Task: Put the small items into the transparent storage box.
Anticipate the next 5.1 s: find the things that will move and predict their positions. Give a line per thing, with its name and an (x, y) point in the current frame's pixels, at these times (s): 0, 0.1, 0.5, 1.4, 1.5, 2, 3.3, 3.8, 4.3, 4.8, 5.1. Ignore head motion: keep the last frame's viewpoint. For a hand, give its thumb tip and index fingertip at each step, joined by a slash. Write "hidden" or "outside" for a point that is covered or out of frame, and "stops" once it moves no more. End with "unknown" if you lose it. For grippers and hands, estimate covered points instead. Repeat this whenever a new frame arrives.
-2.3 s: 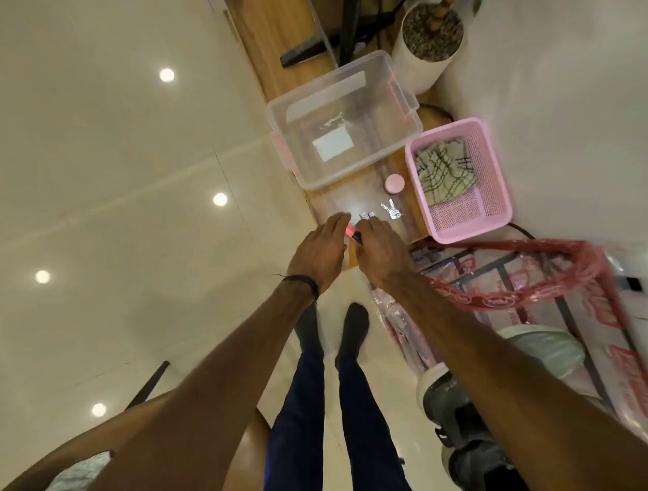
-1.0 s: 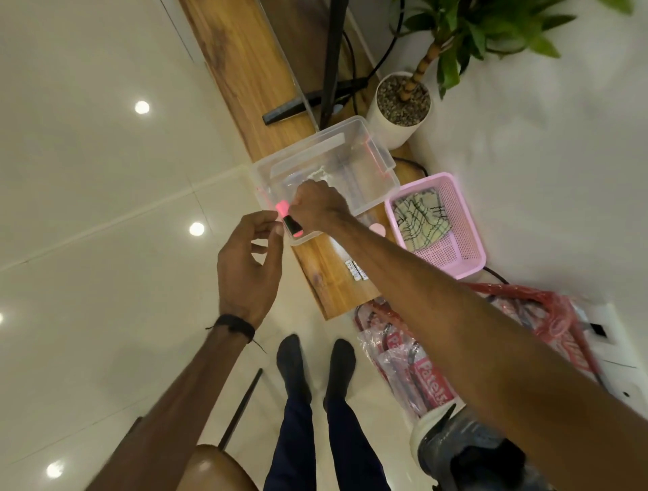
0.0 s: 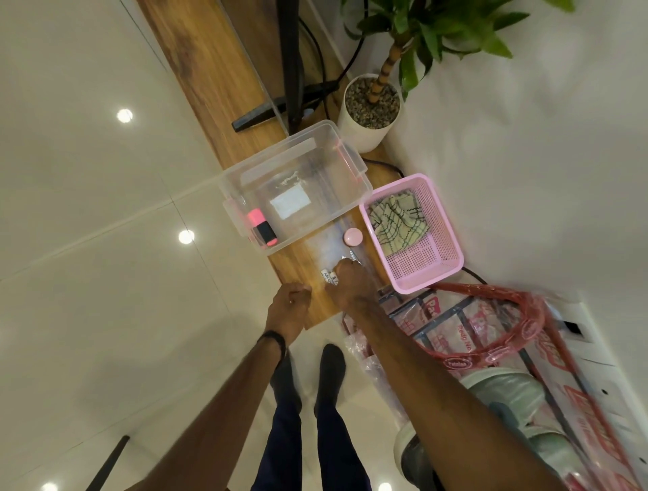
bunch of small white batteries: (330, 276) (330, 276) (320, 290) (304, 200) (289, 184) (293, 203) (287, 215) stops
bunch of silver keys: (351, 258) (351, 258) (351, 258) (351, 258) (350, 262) (348, 264) (319, 197) stops
small round pink container: (352, 237) (352, 237) (352, 237) (352, 237) (352, 237) (352, 237) (352, 237) (352, 237) (344, 241) (335, 201) (283, 195)
left hand: (312, 292)/(308, 289) (313, 293)/(311, 292) (307, 268)/(326, 273) (306, 185)/(309, 195) (298, 180)/(298, 185) (284, 212)/(293, 203) (287, 199)/(288, 192) (302, 202)/(303, 183) (274, 201)/(271, 175) (232, 211)/(207, 190) (225, 212)/(211, 209)
right hand: (325, 284)/(334, 274) (324, 285)/(333, 278) (307, 292)/(310, 285) (342, 263)/(349, 255) (346, 272)/(352, 263) (346, 267)/(353, 261) (326, 187)/(325, 178) (343, 248)/(348, 240) (343, 251)/(349, 234) (316, 208)/(335, 185) (283, 201)/(283, 174)

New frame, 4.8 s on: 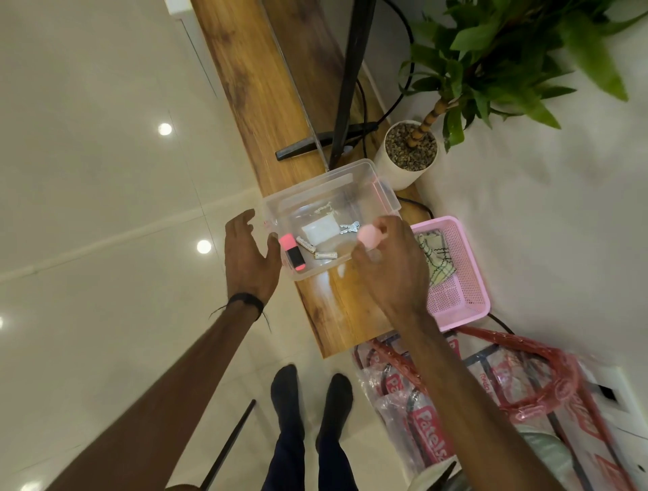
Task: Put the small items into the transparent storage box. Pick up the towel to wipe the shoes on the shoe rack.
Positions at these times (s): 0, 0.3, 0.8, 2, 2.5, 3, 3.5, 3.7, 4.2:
small round pink container: (370, 236) (317, 223) (316, 217) (320, 209) stops
cream and green checked towel: (436, 258) (436, 258) (436, 258) (436, 258) (436, 258) (436, 258) (434, 252) (433, 250) (470, 251)
left hand: (272, 236)/(251, 214) (264, 236)/(251, 232) (272, 242)/(264, 236) (272, 233)/(266, 228) (305, 235)/(302, 240) (399, 289)/(394, 276) (398, 288)/(392, 273) (399, 287)/(393, 273) (402, 279)/(398, 268)
right hand: (351, 241)/(371, 221) (317, 230)/(320, 204) (327, 211)/(329, 199) (388, 203)/(396, 196) (436, 217)/(446, 212) (414, 291)/(427, 265) (411, 270)/(424, 255) (415, 262)/(423, 254) (461, 251)/(461, 248)

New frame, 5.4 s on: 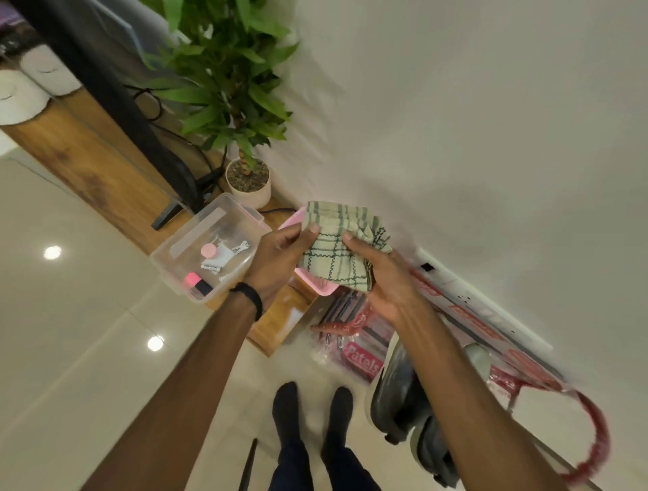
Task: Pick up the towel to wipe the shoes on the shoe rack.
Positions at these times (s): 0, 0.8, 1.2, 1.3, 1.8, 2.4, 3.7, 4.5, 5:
cream and green checked towel: (341, 244) (524, 340) (541, 364) (543, 370) (533, 445) outside outside outside outside
grey sneaker with cream sole: (399, 390) (399, 390) (399, 390) (399, 390) (399, 390) (399, 390) (399, 390) (423, 372) (421, 380)
grey sneaker with cream sole: (441, 430) (441, 430) (441, 430) (441, 430) (441, 430) (441, 430) (465, 442) (487, 478) (487, 478)
left hand: (321, 228)/(329, 226) (500, 316)/(492, 312) (519, 335)/(515, 329) (520, 340)/(519, 334) (504, 415)/(507, 406) outside (460, 433)/(453, 420) (454, 445)/(446, 422) (432, 423)/(432, 399)
right hand: (345, 245)/(344, 238) (514, 336)/(498, 319) (537, 356)/(527, 336) (539, 361)/(531, 339) (531, 432)/(527, 400) outside outside/(553, 474) outside/(566, 482) (536, 482)/(545, 460)

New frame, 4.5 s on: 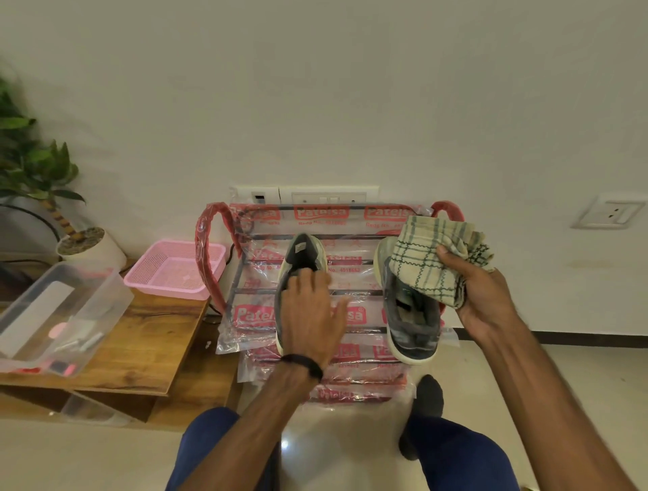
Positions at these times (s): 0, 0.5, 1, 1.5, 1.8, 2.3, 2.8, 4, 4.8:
cream and green checked towel: (435, 258) (408, 256) (390, 245) (367, 245) (349, 232) (316, 305) (346, 285) (348, 290) (354, 270)
grey sneaker with cream sole: (302, 273) (311, 287) (320, 302) (308, 300) (316, 296) (302, 307) (321, 304) stops
left hand: (349, 297)/(329, 284) (315, 290)/(308, 276) (296, 298)/(302, 283) (286, 305)/(274, 276) (301, 336)/(277, 292) (296, 345)/(277, 301) stops
right hand: (436, 255)/(438, 245) (405, 252)/(408, 240) (385, 243)/(392, 231) (362, 244)/(371, 228) (354, 242)/(349, 221) (320, 329)/(306, 297) (346, 306)/(336, 271) (348, 319)/(332, 284) (351, 291)/(353, 262)

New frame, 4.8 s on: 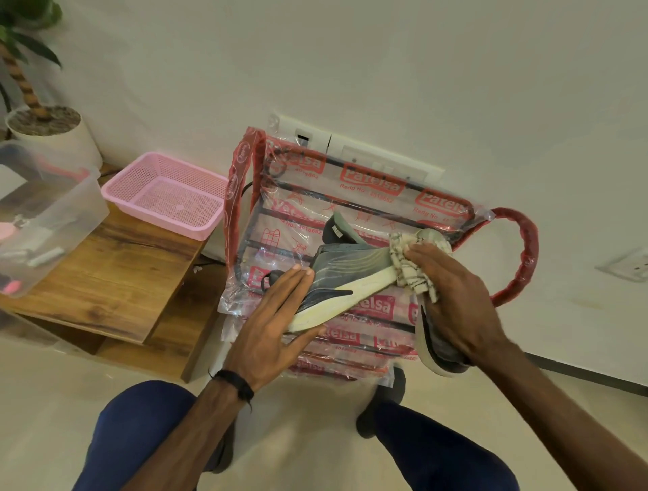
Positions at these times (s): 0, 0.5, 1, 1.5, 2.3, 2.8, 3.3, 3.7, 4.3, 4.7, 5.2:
cream and green checked towel: (412, 261) (412, 261) (395, 282) (382, 284) (336, 312) (347, 295) (344, 287) (316, 307) (342, 257) (329, 267) (348, 260)
grey sneaker with cream sole: (346, 279) (346, 281) (341, 277) (336, 275) (349, 273) (345, 269) (341, 265) (330, 244) (319, 248) (331, 238) (318, 251)
left hand: (323, 327)/(305, 274) (319, 329)/(303, 276) (322, 324)/(302, 272) (325, 322)/(302, 268) (281, 283)/(275, 257) (314, 331)/(288, 261) (314, 335)/(290, 271) (314, 315)/(286, 264) (308, 310)/(283, 251) (309, 312)/(286, 257) (300, 294)/(287, 260)
right hand: (405, 285)/(410, 251) (404, 290)/(409, 252) (382, 315)/(393, 270) (366, 327)/(356, 284) (334, 349)/(317, 309) (361, 331)/(339, 277) (357, 323)/(334, 274) (316, 335)/(305, 295) (330, 290)/(324, 252) (333, 298)/(315, 268) (356, 280)/(343, 246)

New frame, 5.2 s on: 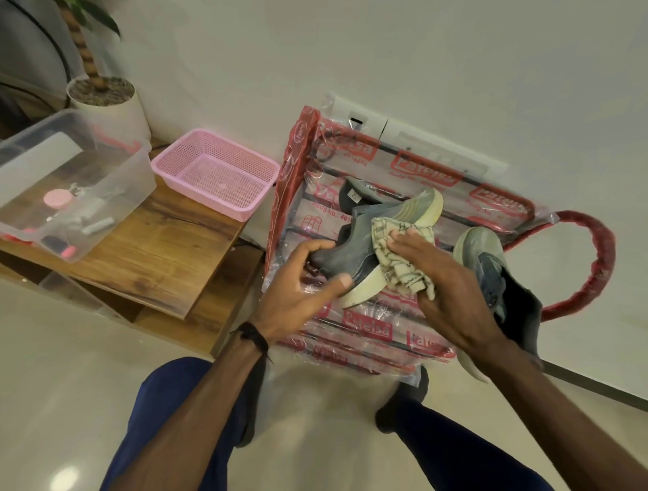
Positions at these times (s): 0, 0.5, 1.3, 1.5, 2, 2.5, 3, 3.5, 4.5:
cream and green checked towel: (401, 255) (373, 278) (357, 279) (368, 261) (386, 256) (402, 245) (365, 279) (374, 267) (401, 262)
grey sneaker with cream sole: (371, 243) (382, 230) (385, 232) (383, 230) (382, 235) (377, 248) (387, 233) (384, 231) (367, 249)
left hand: (350, 286)/(335, 249) (322, 264)/(330, 249) (326, 266)/(332, 252) (327, 265)/(333, 252) (330, 266)/(337, 252) (329, 267)/(335, 253) (325, 266)/(331, 252) (323, 262)/(329, 249) (354, 306)/(347, 250)
right hand: (408, 277)/(397, 240) (376, 318)/(355, 279) (374, 303)/(350, 272) (375, 284)/(368, 248) (390, 284)/(380, 245) (400, 278)/(389, 241) (381, 306)/(358, 273) (386, 289)/(367, 259) (404, 288)/(397, 247)

